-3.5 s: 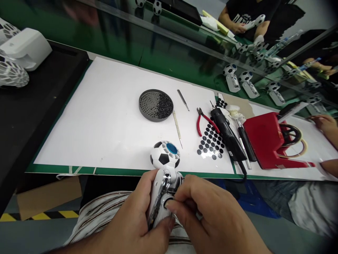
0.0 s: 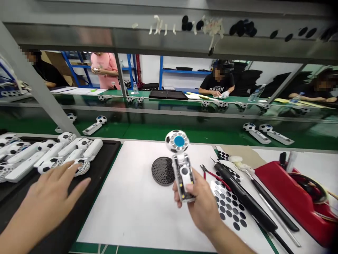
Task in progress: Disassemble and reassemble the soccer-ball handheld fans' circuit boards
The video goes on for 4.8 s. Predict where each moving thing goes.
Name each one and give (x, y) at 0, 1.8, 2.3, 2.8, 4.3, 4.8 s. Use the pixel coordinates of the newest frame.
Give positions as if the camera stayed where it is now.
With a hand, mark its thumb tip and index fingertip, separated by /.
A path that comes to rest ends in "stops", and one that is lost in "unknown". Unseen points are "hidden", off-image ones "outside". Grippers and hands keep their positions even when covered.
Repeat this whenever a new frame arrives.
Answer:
soccer-ball handheld fan: (181, 167) (189, 160) (187, 162) (186, 161) (161, 128) (170, 129)
soccer-ball handheld fan: (88, 157) (88, 157) (88, 157) (97, 157) (89, 163) hidden
round black display cover: (184, 171) (191, 167) (189, 169) (187, 165) hidden hidden
right hand: (184, 184)/(181, 178) (195, 173)/(187, 171) (192, 175)/(185, 171) (186, 171)/(183, 171) (158, 135)/(160, 135) unknown

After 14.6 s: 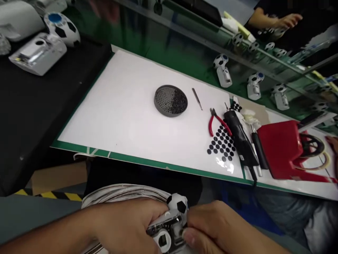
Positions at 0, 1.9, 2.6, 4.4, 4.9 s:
soccer-ball handheld fan: (169, 224) (167, 216) (177, 179) hidden hidden
left hand: outside/(162, 244) (155, 250)/(170, 240) (189, 208)/(187, 182) unknown

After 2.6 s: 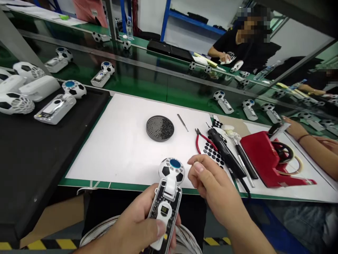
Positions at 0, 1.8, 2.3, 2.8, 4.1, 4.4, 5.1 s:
soccer-ball handheld fan: (166, 201) hidden hidden hidden (169, 175) (168, 176) (166, 178)
beige metal tweezers: hidden hidden hidden (198, 169) (187, 181) (186, 182) (186, 173)
right hand: (193, 160)/(188, 167) (217, 177)/(217, 176) (200, 171)/(204, 170) (181, 173)/(184, 180) (173, 182)/(178, 190) (174, 180)/(176, 188) (175, 172)/(178, 174)

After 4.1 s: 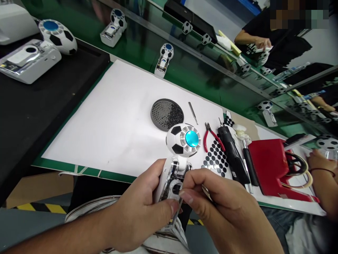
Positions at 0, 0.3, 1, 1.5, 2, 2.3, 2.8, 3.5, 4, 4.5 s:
soccer-ball handheld fan: (175, 176) (175, 177) (172, 180) (173, 181) (176, 181) (180, 184) (175, 186) stops
beige metal tweezers: (203, 192) (201, 192) (201, 179) (198, 190) (195, 190) (197, 190) (200, 188) (193, 190) stops
round black display cover: (177, 189) (176, 189) (173, 188) (173, 192) (177, 194) (179, 201) (175, 196) (174, 200) (174, 199) (174, 203)
left hand: (179, 199)/(184, 173) (178, 200)/(183, 175) (175, 193)/(180, 170) (174, 188)/(181, 170) (173, 187)/(184, 167) (177, 205)/(185, 172) (157, 169)/(180, 162) (162, 188)/(177, 168) (162, 183)/(177, 165) (167, 195)/(179, 167)
right hand: (182, 189)/(189, 201) (182, 185)/(186, 197) (186, 175)/(189, 177) (182, 184)/(185, 181) (176, 196)/(180, 180) (176, 200)/(180, 183) (182, 188)/(181, 186) (171, 198)/(175, 184) (169, 195)/(173, 180) (170, 201)/(176, 186)

